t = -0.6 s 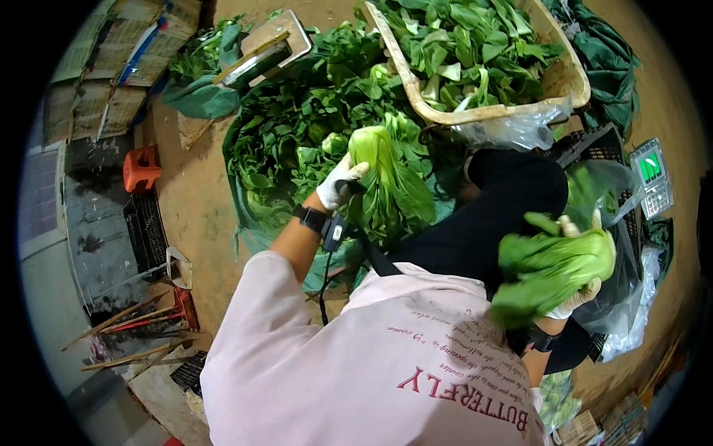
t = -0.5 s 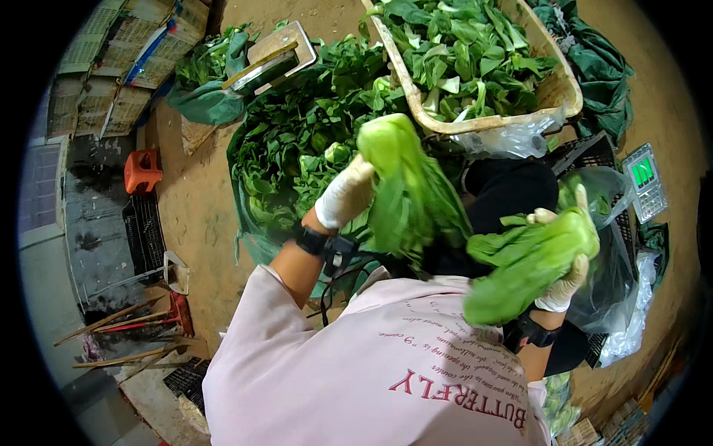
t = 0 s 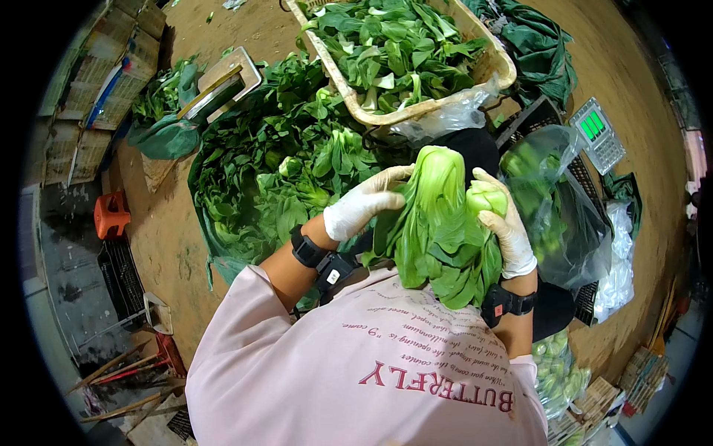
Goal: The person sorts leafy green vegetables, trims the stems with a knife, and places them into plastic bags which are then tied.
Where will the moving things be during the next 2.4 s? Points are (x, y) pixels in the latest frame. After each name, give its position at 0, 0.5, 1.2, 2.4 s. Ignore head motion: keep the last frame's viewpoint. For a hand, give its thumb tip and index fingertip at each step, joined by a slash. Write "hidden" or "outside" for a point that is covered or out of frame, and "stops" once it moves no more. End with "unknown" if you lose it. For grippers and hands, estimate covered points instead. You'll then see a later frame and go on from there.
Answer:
large bok choy head: (436, 214) (429, 214) (498, 260) (596, 241)
smaller bok choy head: (485, 223) (528, 235) (532, 224) (615, 230)
clear plastic bag of greens: (551, 206) (551, 206) (551, 206) (559, 240)
left hand: (408, 199)/(422, 172) (431, 241)/(437, 168) (471, 299)/(518, 196) (581, 243)/(610, 241)
right hand: (482, 215)/(482, 172) (527, 250)/(561, 189) (560, 239)/(550, 192) (597, 274)/(594, 263)

